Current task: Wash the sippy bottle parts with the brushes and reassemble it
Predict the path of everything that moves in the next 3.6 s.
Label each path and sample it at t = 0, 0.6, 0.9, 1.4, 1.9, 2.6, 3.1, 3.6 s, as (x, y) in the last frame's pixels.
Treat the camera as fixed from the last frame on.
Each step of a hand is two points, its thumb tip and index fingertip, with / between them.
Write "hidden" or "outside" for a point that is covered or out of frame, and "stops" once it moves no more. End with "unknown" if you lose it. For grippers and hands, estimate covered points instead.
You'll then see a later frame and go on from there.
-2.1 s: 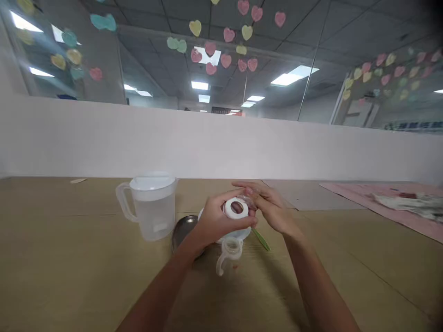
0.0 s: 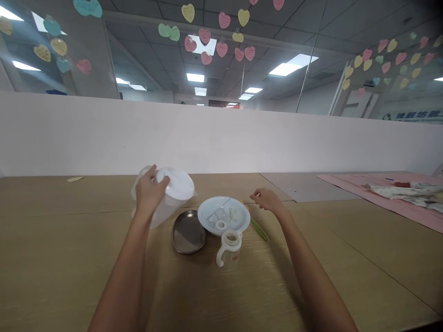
clear plastic pitcher with white lid: (163, 195) (182, 178) (183, 178) (184, 177) (184, 178) (200, 184) (214, 196) (206, 183)
left hand: (165, 178)/(156, 167) (202, 179)/(199, 161) (206, 180)/(203, 163) (209, 181)/(207, 164) (203, 180)/(199, 163) (190, 168)/(183, 154) (216, 189)/(217, 170) (200, 173)/(193, 158)
right hand: (252, 197)/(254, 200) (253, 213)/(256, 214) (258, 232)/(261, 231) (261, 234)/(261, 231) (260, 234)/(261, 231) stops

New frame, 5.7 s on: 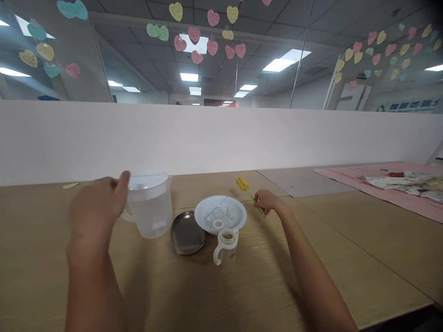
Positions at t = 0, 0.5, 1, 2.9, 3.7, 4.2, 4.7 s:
yellow sponge brush with green handle: (251, 195) (245, 178) (245, 176) (220, 192) (229, 197) (235, 195) (236, 194)
straw with white weighted ball: hidden hidden hidden (190, 192) (183, 199) (183, 233) (182, 234)
right hand: (255, 207)/(256, 206) (248, 194)/(250, 193) (247, 192)/(249, 192) (236, 200)/(235, 205) (242, 202)/(245, 209) (250, 202)/(249, 208) (251, 202)/(249, 207)

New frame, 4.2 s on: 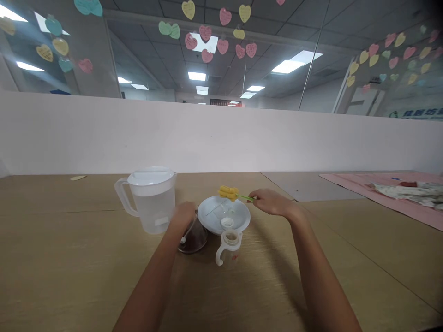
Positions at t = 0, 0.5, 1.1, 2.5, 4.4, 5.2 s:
clear dome bottle cap: (219, 212) (219, 214) (219, 217) (226, 192) (189, 216) (189, 217)
right hand: (255, 203)/(254, 209) (257, 203)/(254, 208) (259, 204)/(255, 209) (257, 199)/(258, 208) (255, 200)/(269, 207) (255, 200)/(269, 207)

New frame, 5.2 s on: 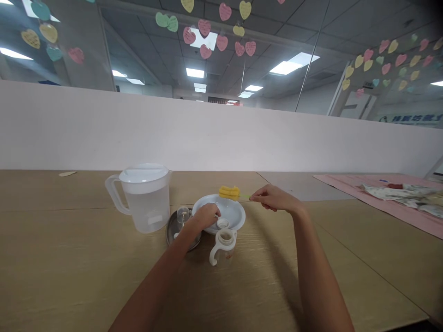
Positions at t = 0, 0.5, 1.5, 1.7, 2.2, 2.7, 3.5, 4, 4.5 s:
clear silicone nipple: hidden hidden (217, 214) (216, 210) (217, 207) (217, 188) (188, 213) (190, 228) hidden

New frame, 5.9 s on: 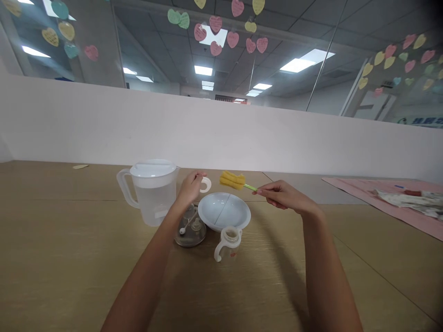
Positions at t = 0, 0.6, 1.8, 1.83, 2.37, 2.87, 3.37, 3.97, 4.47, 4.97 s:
yellow sponge brush with green handle: (245, 185) (246, 188) (247, 189) (247, 189) (245, 190) (246, 190) (247, 190) (249, 185) (244, 185) (235, 196)
white screw collar ring: (206, 184) (193, 197) hidden hidden (195, 224) (193, 228) stops
clear sippy bottle with white handles: (230, 243) (230, 243) (230, 243) (230, 243) (230, 243) (230, 243) (230, 243) (243, 249) (213, 181) (215, 192)
left hand: (200, 175)/(205, 177) (191, 206)/(196, 189) unknown
right hand: (258, 191)/(256, 199) (257, 193)/(273, 201) (256, 194)/(272, 201) (256, 194)/(272, 201) (255, 195)/(268, 204) (256, 196)/(270, 204) (257, 195)/(270, 204) (259, 189)/(265, 199) (259, 191)/(260, 200) (242, 199)/(250, 210)

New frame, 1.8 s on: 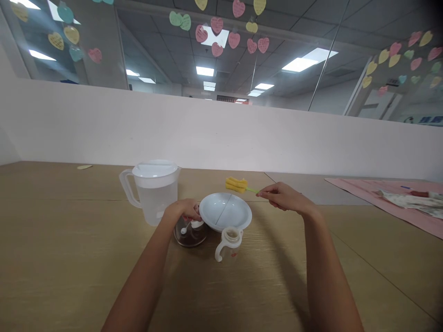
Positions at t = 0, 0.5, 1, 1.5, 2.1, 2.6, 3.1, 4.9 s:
yellow sponge brush with green handle: (248, 189) (246, 190) (247, 190) (248, 190) (250, 185) (245, 185) (236, 196) (258, 222)
clear sippy bottle with white handles: (231, 243) (231, 243) (231, 243) (231, 243) (244, 249) (214, 181) (216, 192) (242, 248)
right hand: (257, 194)/(273, 202) (256, 195)/(269, 204) (257, 196)/(271, 204) (257, 195)/(271, 204) (260, 189)/(266, 199) (259, 191)/(261, 200) (243, 199)/(251, 210) (229, 211)/(221, 212)

